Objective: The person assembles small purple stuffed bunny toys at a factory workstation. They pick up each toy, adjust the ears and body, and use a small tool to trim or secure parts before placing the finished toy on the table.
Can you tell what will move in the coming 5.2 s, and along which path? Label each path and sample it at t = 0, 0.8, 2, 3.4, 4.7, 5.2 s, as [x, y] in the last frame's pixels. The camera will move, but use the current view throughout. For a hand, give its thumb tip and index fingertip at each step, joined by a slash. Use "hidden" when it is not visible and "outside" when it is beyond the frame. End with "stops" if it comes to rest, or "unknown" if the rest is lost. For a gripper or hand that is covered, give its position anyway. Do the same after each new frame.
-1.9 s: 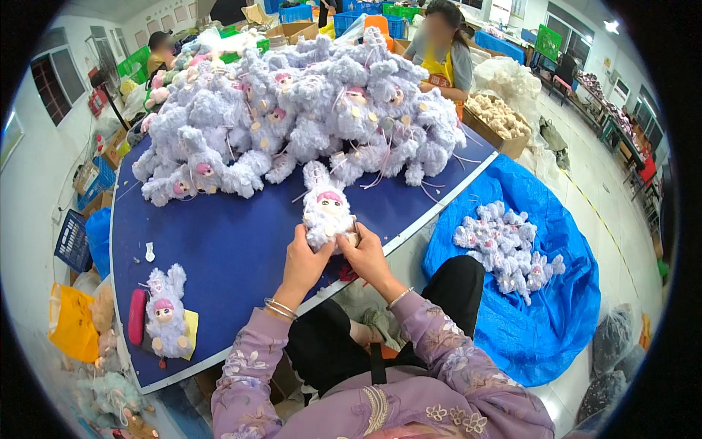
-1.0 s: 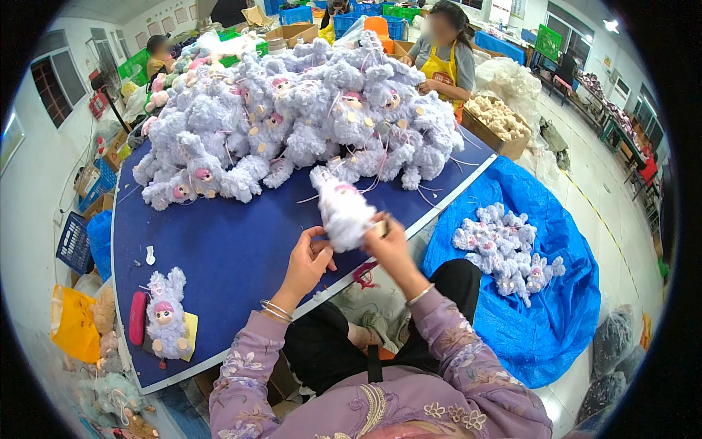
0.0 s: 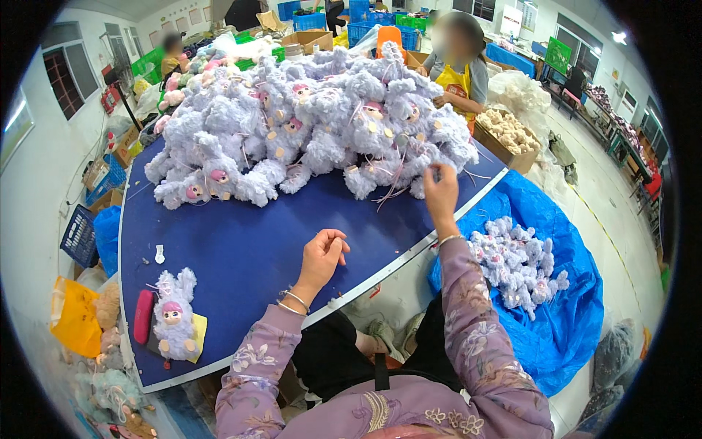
purple plush bunny: [448, 145] [417, 170] [342, 216] [342, 220] [348, 220] [351, 221]
left hand: [341, 239]/[346, 238] [337, 233]/[337, 225] [337, 238]/[337, 221] [339, 238]/[339, 225] [334, 233]/[331, 230] [347, 242]/[336, 221]
right hand: [425, 174]/[433, 167] [411, 198]/[422, 184] [355, 235]/[354, 229] [358, 237]/[357, 237] [361, 234]/[363, 231] [365, 238]/[362, 234]

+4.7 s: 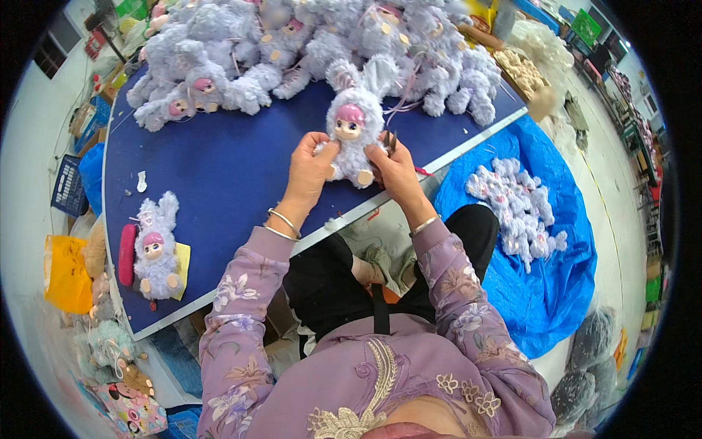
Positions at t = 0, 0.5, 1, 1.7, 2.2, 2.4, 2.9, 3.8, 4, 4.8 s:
purple plush bunny: [354, 126] [358, 129] [362, 132] [592, 76] hidden hidden hidden hidden hidden hidden
purple plush bunny: [438, 77] [438, 77] [438, 77] [438, 77] [442, 79] [394, 122] [321, 121] [354, 143] [357, 143] [330, 127]
thread snips with red cord: [389, 143] [394, 145] [391, 154] [424, 125] [444, 108] hidden hidden hidden hidden hidden
left hand: [336, 144]/[331, 141] [350, 154]/[338, 130] [346, 151]/[344, 128] [330, 139]/[337, 122] [341, 148]/[351, 140] [354, 150]/[353, 132] [295, 120]/[321, 117] [357, 165]/[348, 136] [360, 167]/[353, 137] [345, 146]/[331, 119]
right hand: [368, 147]/[369, 144] [371, 152]/[368, 147] [371, 156]/[370, 155] [527, 98]/[519, 76] [430, 112]/[431, 105] [376, 141]/[372, 133] [347, 155]/[340, 126] [356, 151]/[356, 133] [353, 152]/[355, 132] [381, 115]/[401, 108]

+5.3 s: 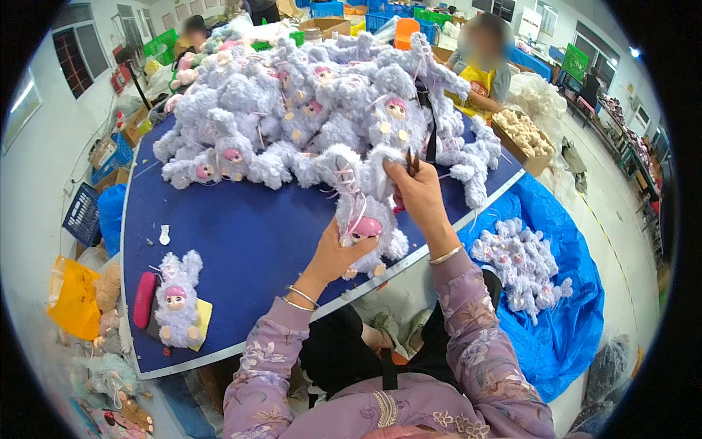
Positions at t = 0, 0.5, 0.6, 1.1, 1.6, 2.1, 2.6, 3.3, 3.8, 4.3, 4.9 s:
purple plush bunny: [364, 219] [368, 211] [370, 212] [375, 220] [359, 204] [365, 210] [360, 207] [360, 209] [361, 208] [514, 138] hidden
purple plush bunny: [396, 167] [396, 167] [396, 167] [396, 167] [396, 167] [396, 167] [396, 167] [396, 167] [396, 167] [396, 167] [378, 194]
thread snips with red cord: [412, 165] [409, 179] [413, 178] [417, 169] [387, 219] [391, 220] [395, 221] [393, 228] [449, 209] [505, 189] [411, 207]
left hand: [374, 240]/[364, 210] [377, 241]/[366, 210] [379, 243]/[371, 213] [382, 247]/[383, 228] [351, 218]/[352, 205] [370, 235]/[359, 207] [355, 228]/[357, 214] [356, 231]/[354, 215] [357, 229]/[354, 210] [327, 206]/[333, 195] [327, 208]/[324, 197]
right hand: [385, 164]/[385, 172] [383, 188]/[389, 192] [383, 185]/[388, 186] [395, 170]/[396, 180] [357, 233]/[364, 216] [362, 244]/[361, 224] [360, 239]/[362, 209] [356, 243]/[357, 224] [356, 242]/[360, 223] [524, 177]/[505, 159] [393, 214]/[393, 205]

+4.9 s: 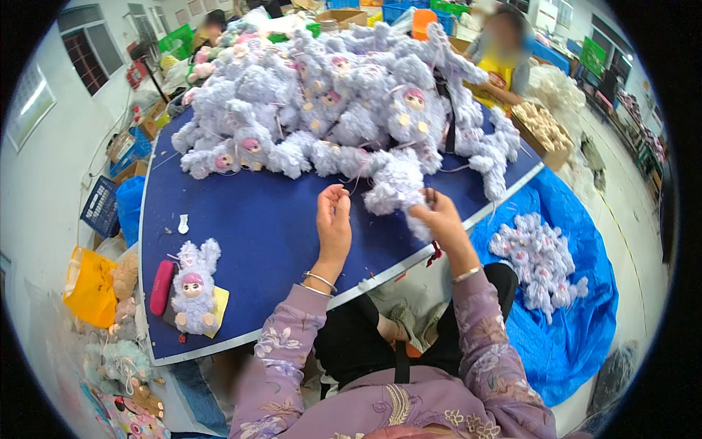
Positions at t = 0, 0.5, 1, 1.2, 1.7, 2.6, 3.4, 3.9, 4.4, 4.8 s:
purple plush bunny: [395, 184] [375, 218] [362, 225] [376, 229] [382, 251] [386, 247] [378, 223] [382, 224] [377, 218] [373, 228]
thread snips with red cord: [429, 199] [414, 197] hidden hidden hidden hidden [432, 218] [435, 198] [454, 196] [420, 215]
left hand: [345, 198]/[342, 187] [372, 211]/[366, 189] [340, 194]/[356, 193] [343, 195]/[354, 202] [336, 193]/[345, 211] [342, 198]/[354, 192] [381, 229]/[382, 209] [386, 235]/[383, 209] [379, 227]/[374, 201] [358, 232]/[372, 205]
right hand: [411, 205]/[411, 197] [400, 196]/[391, 206] [365, 252]/[367, 224] [387, 259]/[379, 237] [398, 277]/[389, 260] [410, 264]/[416, 246] [403, 232]/[403, 222] [411, 197]/[409, 206] [439, 187]/[442, 211] [417, 225]/[421, 221]

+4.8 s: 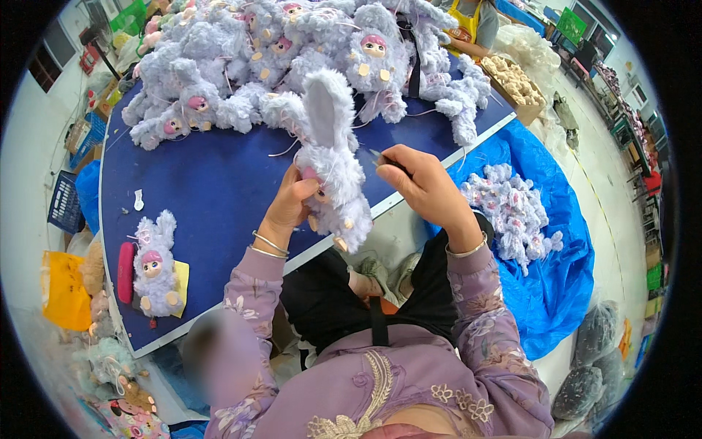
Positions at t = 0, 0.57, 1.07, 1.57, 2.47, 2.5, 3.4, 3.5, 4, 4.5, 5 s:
purple plush bunny: [461, 100] [461, 100] [461, 100] [461, 100] [461, 100] [461, 100] [463, 121] [440, 152] [356, 165] [352, 149] [350, 161]
thread snips with red cord: [385, 160] [355, 168] [415, 135] [412, 150] hidden hidden [504, 126] [502, 119] [410, 112] [395, 165] [392, 161]
left hand: [316, 183]/[332, 152] [312, 188]/[328, 157] [329, 177]/[333, 147] [350, 176]/[334, 141] [281, 137]/[293, 137] [277, 136]/[290, 137] [316, 155]/[326, 154] [339, 177]/[336, 149] [363, 195]/[358, 159] [338, 169]/[348, 152] [353, 187]/[357, 165]
right hand: [382, 171]/[386, 167] [359, 183]/[365, 169] [391, 152]/[392, 149] [382, 161]/[386, 147] [356, 216]/[344, 202] [359, 215]/[346, 202] [489, 116]/[483, 125] [481, 113]/[475, 124] [389, 111]/[382, 123] [367, 172]/[362, 160] [371, 166]/[362, 158]

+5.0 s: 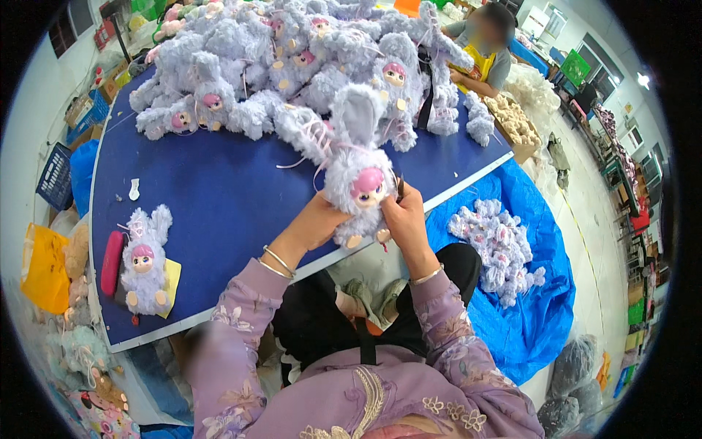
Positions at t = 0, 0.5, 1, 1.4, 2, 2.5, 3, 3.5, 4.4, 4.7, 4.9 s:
purple plush bunny: [361, 183] [340, 164] [351, 168] [357, 168] [352, 181] [355, 178] [358, 175] [355, 171] [364, 181] [381, 193] [384, 195]
thread snips with red cord: [399, 188] [399, 201] [379, 192] [360, 184] hidden hidden hidden [375, 188] [421, 158] [436, 147] [433, 143]
left hand: [360, 208]/[364, 187] [325, 172]/[311, 164] [333, 180]/[327, 171] [339, 184]/[329, 174] [354, 201]/[346, 187] [342, 189]/[337, 185] [343, 190]/[340, 186] [341, 187]/[333, 179] [347, 199]/[344, 181] [353, 206]/[354, 189] [350, 209]/[354, 193]
right hand: [378, 190]/[370, 181] [397, 174]/[386, 186] [461, 153]/[453, 153] [364, 194]/[374, 197] [368, 201]/[367, 199] [354, 199]/[358, 198] [357, 202]/[358, 203] [375, 200]/[378, 196] [391, 165]/[388, 170] [417, 154]/[419, 157] [411, 154]/[418, 159]

